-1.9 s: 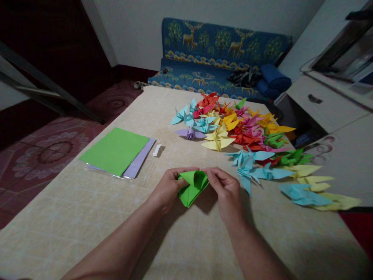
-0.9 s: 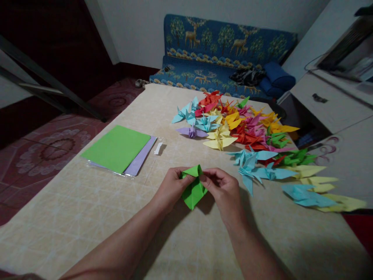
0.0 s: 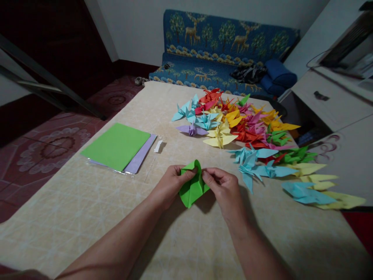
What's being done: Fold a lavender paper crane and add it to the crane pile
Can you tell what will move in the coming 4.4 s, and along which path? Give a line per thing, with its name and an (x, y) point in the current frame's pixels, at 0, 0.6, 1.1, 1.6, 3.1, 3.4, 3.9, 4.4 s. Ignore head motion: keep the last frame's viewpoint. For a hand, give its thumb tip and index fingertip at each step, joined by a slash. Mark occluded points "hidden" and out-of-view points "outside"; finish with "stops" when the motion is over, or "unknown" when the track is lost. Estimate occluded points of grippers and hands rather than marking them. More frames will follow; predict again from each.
partly folded green origami paper: (193, 185) (192, 186) (192, 185) (192, 189) (194, 194) (193, 194) (196, 198) (195, 200)
left hand: (202, 170)/(202, 177) (202, 170)/(204, 173) (202, 171)/(204, 177) (203, 182)/(203, 182) (208, 186)/(199, 193) (207, 187)/(200, 194) (210, 191)/(199, 196) (210, 192)/(203, 198)
right hand: (201, 173)/(199, 175) (199, 178)/(201, 180) (201, 176)/(202, 179) (204, 174)/(202, 180) (205, 174)/(203, 176) (203, 174)/(202, 176) (209, 169)/(206, 180) (205, 171)/(202, 175)

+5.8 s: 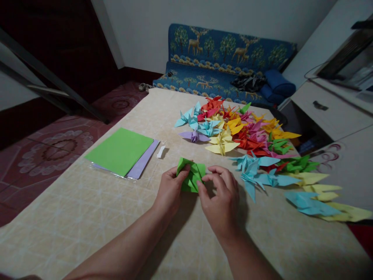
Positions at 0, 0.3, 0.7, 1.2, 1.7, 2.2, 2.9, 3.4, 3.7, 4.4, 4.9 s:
partly folded green origami paper: (192, 175) (190, 174) (196, 178) (199, 173) (199, 190) (202, 205) (201, 207) (203, 208) (208, 199) (200, 170) (197, 172)
left hand: (193, 166)/(194, 165) (192, 166)/(192, 163) (196, 168)/(198, 165) (195, 166)/(203, 164) (201, 174)/(202, 183) (207, 177)/(206, 202) (208, 180)/(199, 200) (210, 183)/(201, 202) (211, 189)/(210, 186) (184, 157)/(189, 154) (198, 170)/(189, 155)
right hand: (202, 182)/(203, 181) (203, 181)/(200, 182) (203, 174)/(207, 171) (199, 174)/(203, 172) (213, 174)/(209, 168) (208, 180)/(208, 182) (211, 178)/(215, 192) (213, 176)/(216, 193) (222, 173)/(221, 188) (217, 173)/(220, 179) (214, 176)/(218, 183)

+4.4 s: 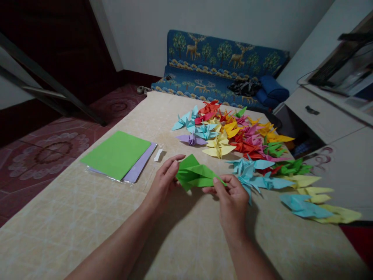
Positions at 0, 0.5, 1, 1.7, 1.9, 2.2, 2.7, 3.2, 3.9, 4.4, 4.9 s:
partly folded green origami paper: (196, 173) (194, 176) (196, 187) (198, 196) (198, 196) (195, 196) (198, 190) (201, 176) (204, 198) (210, 197) (200, 183)
left hand: (180, 160)/(186, 157) (195, 174)/(186, 159) (194, 181)/(196, 175) (196, 180)/(201, 180) (198, 182)/(200, 178) (198, 182)/(198, 177) (195, 182)/(199, 179) (192, 172)/(192, 166) (204, 187)/(203, 170) (207, 195)/(212, 184) (204, 189)/(205, 184)
right hand: (213, 176)/(216, 182) (210, 180)/(215, 186) (206, 181)/(207, 179) (203, 184)/(201, 182) (203, 185)/(197, 179) (202, 187)/(194, 180) (205, 182)/(208, 177) (209, 178)/(213, 171) (207, 184)/(211, 189) (210, 178)/(209, 181) (213, 176)/(212, 170)

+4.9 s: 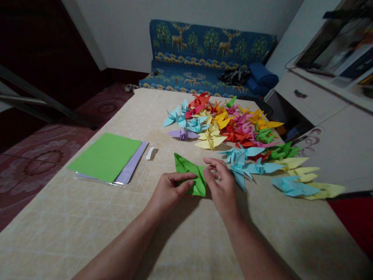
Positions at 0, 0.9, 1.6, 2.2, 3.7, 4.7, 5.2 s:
partly folded green origami paper: (192, 176) (179, 166) (183, 168) (186, 172) (193, 185) stops
left hand: (197, 182)/(198, 177) (189, 170)/(185, 169) (189, 171)/(185, 171) (191, 174)/(187, 177) (188, 180)/(187, 172) (192, 186)/(201, 178) (192, 187)/(200, 175)
right hand: (205, 168)/(204, 162) (193, 179)/(190, 181) (189, 176)/(190, 183) (191, 182)/(195, 181) (199, 175)/(201, 183) (202, 177)/(200, 175) (203, 178)/(199, 177)

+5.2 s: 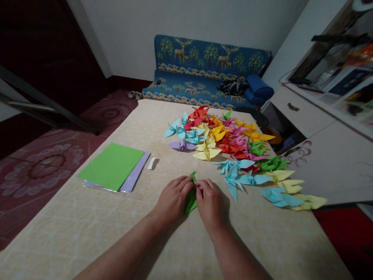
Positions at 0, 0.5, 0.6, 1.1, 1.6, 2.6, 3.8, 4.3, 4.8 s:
right hand: (199, 187)/(195, 186) (200, 187)/(196, 187) (200, 187)/(196, 187) (199, 188)/(195, 184) (198, 188)/(194, 186) (198, 192)/(192, 179) (196, 191)/(191, 176) (198, 186)/(194, 168) (196, 183)/(191, 167)

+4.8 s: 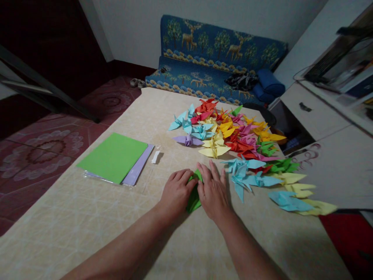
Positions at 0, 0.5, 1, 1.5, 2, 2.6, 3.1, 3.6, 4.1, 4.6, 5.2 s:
left hand: (195, 188)/(199, 182) (195, 188)/(195, 189) (190, 204)/(196, 200) (191, 206)/(195, 200) (194, 211)/(197, 203) (191, 207)/(194, 207) (192, 207)/(199, 197) (197, 207)/(201, 198) (198, 211)/(201, 201) (200, 209)/(201, 200) (200, 208)/(200, 201)
right hand: (202, 181)/(198, 164) (203, 198)/(195, 191) (199, 216)/(196, 195) (196, 220)/(200, 196) (196, 221)/(198, 197) (190, 225)/(192, 202) (192, 237)/(187, 218) (205, 222)/(201, 196) (199, 217)/(203, 190) (196, 216)/(203, 188) (194, 213)/(203, 184)

